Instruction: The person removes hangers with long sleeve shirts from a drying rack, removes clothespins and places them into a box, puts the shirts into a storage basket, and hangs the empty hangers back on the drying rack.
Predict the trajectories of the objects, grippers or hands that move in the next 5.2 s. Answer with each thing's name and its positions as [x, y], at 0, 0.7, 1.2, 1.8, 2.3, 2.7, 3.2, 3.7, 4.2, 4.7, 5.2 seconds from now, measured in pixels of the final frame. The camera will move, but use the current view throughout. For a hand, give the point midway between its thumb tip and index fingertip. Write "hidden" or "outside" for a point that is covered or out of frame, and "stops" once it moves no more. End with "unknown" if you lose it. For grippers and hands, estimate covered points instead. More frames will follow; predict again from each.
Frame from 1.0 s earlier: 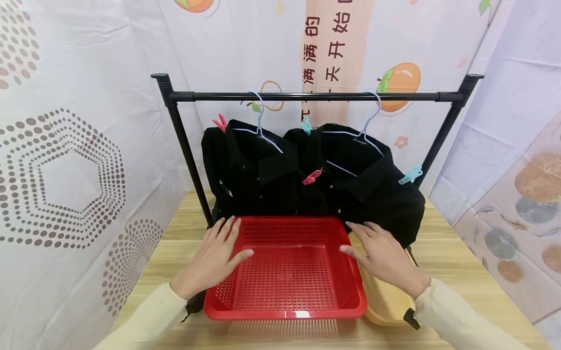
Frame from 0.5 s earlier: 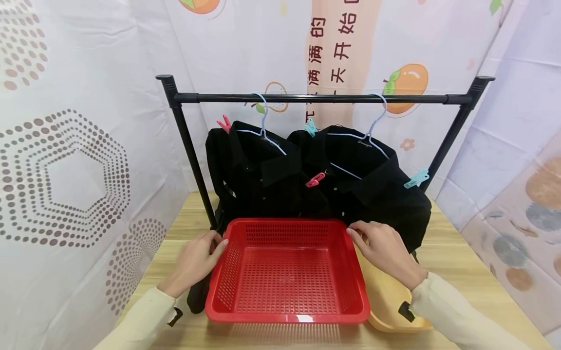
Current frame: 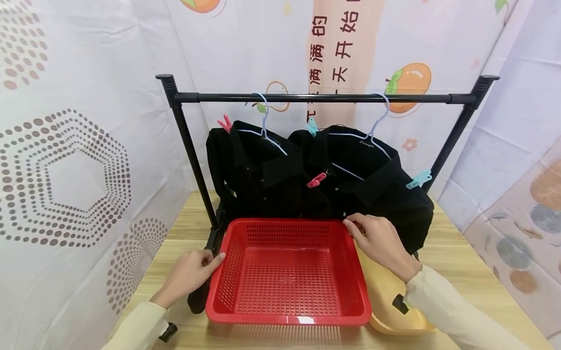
black collared shirt: [263, 181] [263, 181] [263, 181] [265, 180] [277, 176] [286, 171] [292, 174] [295, 189] [295, 192] [290, 202] [281, 228]
light blue wire hanger: [264, 133] [264, 133] [264, 133] [264, 133] [271, 120] [291, 103] [307, 114] [308, 136] [308, 136] [301, 151] [288, 184]
red clothespin: [317, 180] [317, 180] [317, 180] [324, 171] [340, 155] [361, 148] [379, 161] [383, 177] [386, 180] [378, 193] [361, 219]
red clothespin: [226, 124] [226, 124] [226, 124] [224, 130] [228, 124] [238, 109] [246, 115] [242, 142] [237, 142] [231, 159] [223, 196]
left hand: [216, 265] [219, 270] [219, 273] [218, 273] [216, 273] [214, 273] [213, 273] stops
right hand: [345, 226] [330, 204] [320, 201] [326, 185] [342, 167] [360, 160] [379, 174] [384, 194] [387, 199] [380, 213] [364, 237]

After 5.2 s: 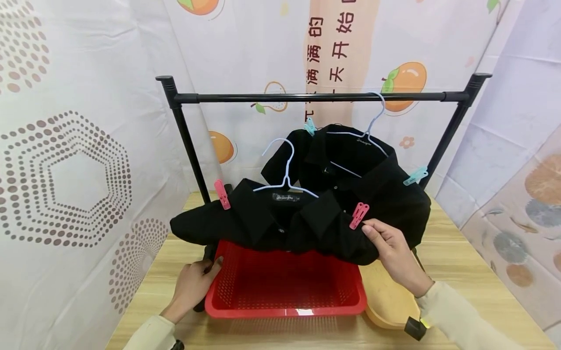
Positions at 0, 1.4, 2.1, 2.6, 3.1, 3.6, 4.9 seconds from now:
black collared shirt: [280, 226] [278, 249] stops
light blue wire hanger: [287, 183] [281, 219] [279, 227] [275, 232] stops
red clothespin: [359, 216] [348, 244] [345, 248] [343, 250] stops
red clothespin: [223, 194] [225, 237] [227, 246] [224, 253] stops
right hand: [362, 234] [351, 260] [349, 263] [347, 265] [346, 265] [346, 257] [344, 250]

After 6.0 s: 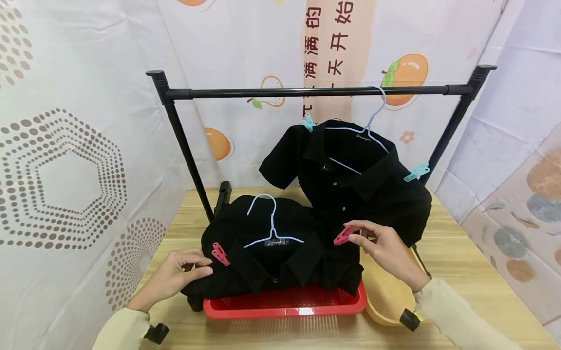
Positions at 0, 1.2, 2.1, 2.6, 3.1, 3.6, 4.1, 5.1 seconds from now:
red clothespin: [344, 235] [365, 235] [383, 241] [387, 248] [390, 255] [389, 262] [386, 265] [387, 271]
right hand: [348, 234] [369, 234] [385, 241] [388, 250] [389, 258] [385, 268] [384, 264] [367, 251]

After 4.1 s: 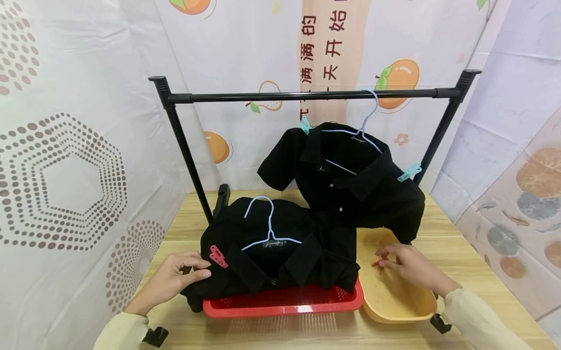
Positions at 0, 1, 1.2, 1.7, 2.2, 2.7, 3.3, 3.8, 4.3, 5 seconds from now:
black collared shirt: [276, 252] [276, 251] [276, 251] [276, 251] [276, 252] [275, 253] [272, 254] [268, 263] [272, 254] [277, 240]
light blue wire hanger: [271, 235] [271, 234] [271, 234] [271, 234] [272, 235] [271, 235] [272, 235] [271, 222] [271, 218] [273, 233]
right hand: [380, 263] [363, 250] [360, 250] [345, 251] [328, 254] [301, 254] [274, 257] [248, 255] [224, 252] [215, 274]

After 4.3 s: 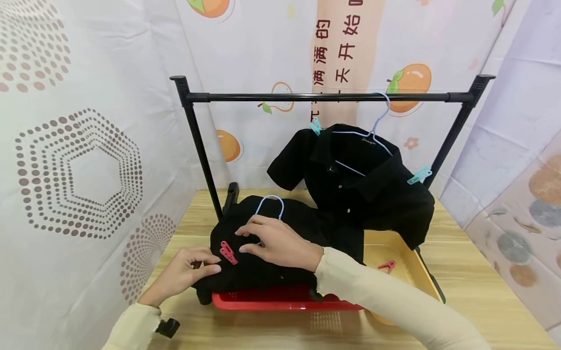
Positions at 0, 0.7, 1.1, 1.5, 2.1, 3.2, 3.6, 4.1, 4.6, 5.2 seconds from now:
black collared shirt: [280, 251] [286, 237] [286, 239] [287, 240] [287, 240] [285, 250] [284, 254] [282, 257] [284, 251] [285, 250]
light blue wire hanger: [280, 216] [281, 230] [281, 232] [281, 232] [281, 232] [280, 217] [279, 229] [279, 229] [280, 233] [280, 234]
red clothespin: [228, 253] [227, 254] [227, 258] [225, 257] [225, 245] [256, 245] [267, 242] [282, 244] [297, 240] [322, 235]
right hand: [235, 246] [226, 267] [217, 264] [216, 261] [216, 253] [248, 245] [261, 241] [277, 242] [294, 238] [322, 233]

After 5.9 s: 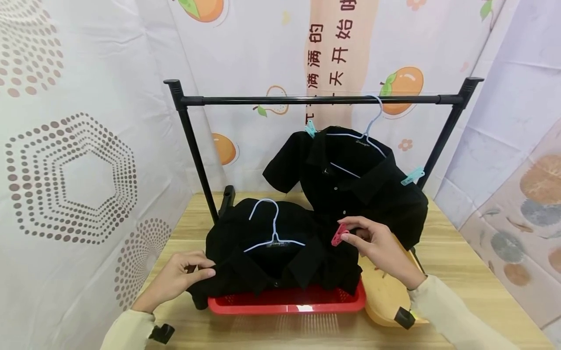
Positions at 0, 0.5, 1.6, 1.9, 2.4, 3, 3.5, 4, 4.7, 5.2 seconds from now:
light blue wire hanger: [275, 236] [276, 236] [275, 236] [275, 237] [275, 237] [275, 237] [275, 236] [275, 236] [271, 233] [262, 224]
red clothespin: [339, 234] [347, 236] [375, 255] [380, 260] [385, 269] [388, 278] [379, 287] stops
left hand: [209, 274] [209, 273] [209, 274] [209, 274] [209, 274] [209, 274] [210, 275] [209, 275] [216, 268] [233, 246]
right hand: [341, 233] [349, 234] [375, 253] [378, 261] [381, 269] [383, 277] [376, 265] [354, 264] [348, 262] [343, 249]

